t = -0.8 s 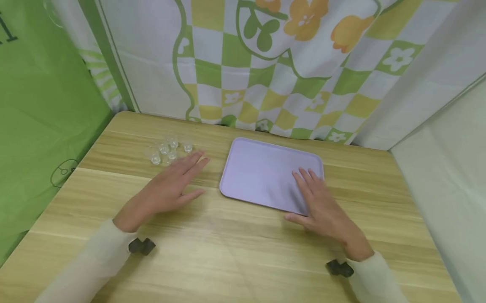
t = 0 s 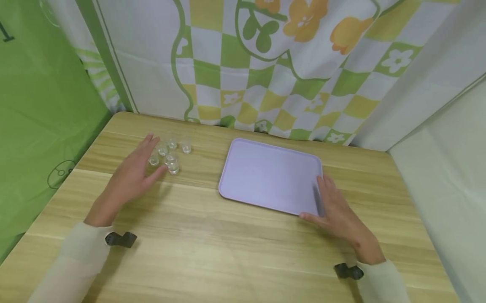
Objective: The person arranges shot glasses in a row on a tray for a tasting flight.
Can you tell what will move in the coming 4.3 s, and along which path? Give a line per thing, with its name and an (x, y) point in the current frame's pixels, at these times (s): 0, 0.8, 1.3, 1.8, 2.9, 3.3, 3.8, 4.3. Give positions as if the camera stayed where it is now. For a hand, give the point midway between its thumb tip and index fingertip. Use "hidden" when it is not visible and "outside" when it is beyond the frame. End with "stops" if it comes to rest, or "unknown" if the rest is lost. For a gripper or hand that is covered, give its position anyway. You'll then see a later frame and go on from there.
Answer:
clear shot glass: (153, 157) (153, 157) (153, 157) (152, 157) (152, 151) (169, 145) (197, 150) (232, 163)
left hand: (168, 152) (158, 151) (159, 151) (159, 155) (160, 148) (175, 144) (205, 149) (238, 163)

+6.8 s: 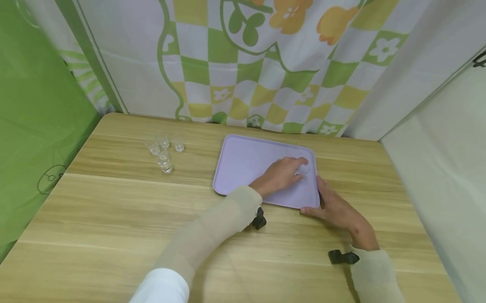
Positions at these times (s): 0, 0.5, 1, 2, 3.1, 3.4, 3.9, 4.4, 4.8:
left hand: (308, 169) (309, 169) (309, 168) (286, 164) (209, 159) (196, 156) (183, 158) (173, 156) (169, 158)

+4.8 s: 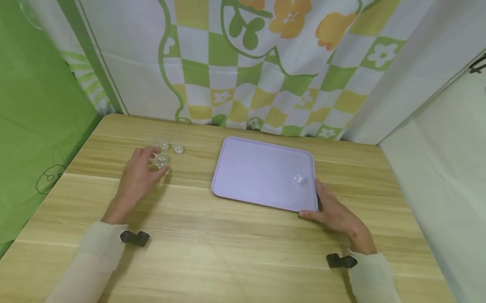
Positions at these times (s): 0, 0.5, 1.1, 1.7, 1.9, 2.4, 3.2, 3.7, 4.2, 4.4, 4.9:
clear shot glass: (163, 164) (161, 163) (160, 162) (167, 161) (172, 159) (189, 158) (222, 159) (243, 162) (266, 164) (272, 165) (280, 168)
left hand: (168, 159) (168, 160) (167, 160) (175, 159) (180, 159) (197, 158) (229, 159) (251, 161) (273, 163) (279, 163) (287, 165)

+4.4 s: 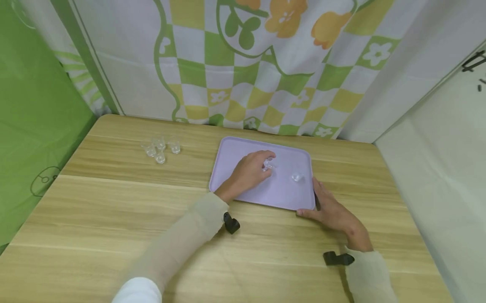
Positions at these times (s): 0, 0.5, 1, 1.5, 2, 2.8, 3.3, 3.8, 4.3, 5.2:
clear shot glass: (269, 164) (277, 167) (284, 167) stops
left hand: (276, 162) (284, 164) (291, 165) (294, 166) (294, 166) (287, 164) (267, 160) (234, 154) (196, 152) (165, 149)

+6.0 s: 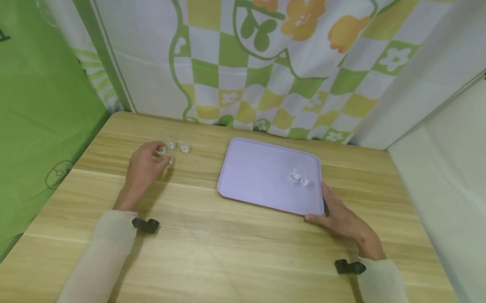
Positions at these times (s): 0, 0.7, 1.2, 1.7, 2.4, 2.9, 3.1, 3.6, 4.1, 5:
clear shot glass: (164, 154) (164, 153) (169, 151) (179, 151) (197, 152) (211, 153) (218, 154) (230, 158) (245, 162) (272, 168)
left hand: (172, 151) (172, 151) (174, 151) (184, 151) (203, 152) (218, 153) (224, 153) (236, 157) (252, 160) (279, 167)

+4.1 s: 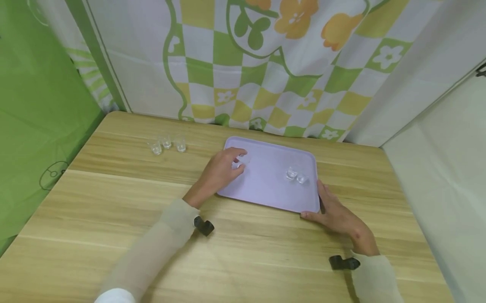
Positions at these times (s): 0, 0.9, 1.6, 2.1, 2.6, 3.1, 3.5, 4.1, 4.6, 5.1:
clear shot glass: (241, 161) (267, 167) (277, 168) (279, 168) stops
left hand: (248, 159) (275, 165) (283, 165) (286, 165) (287, 164) (287, 164) (287, 164) (278, 162) (267, 161) (253, 159)

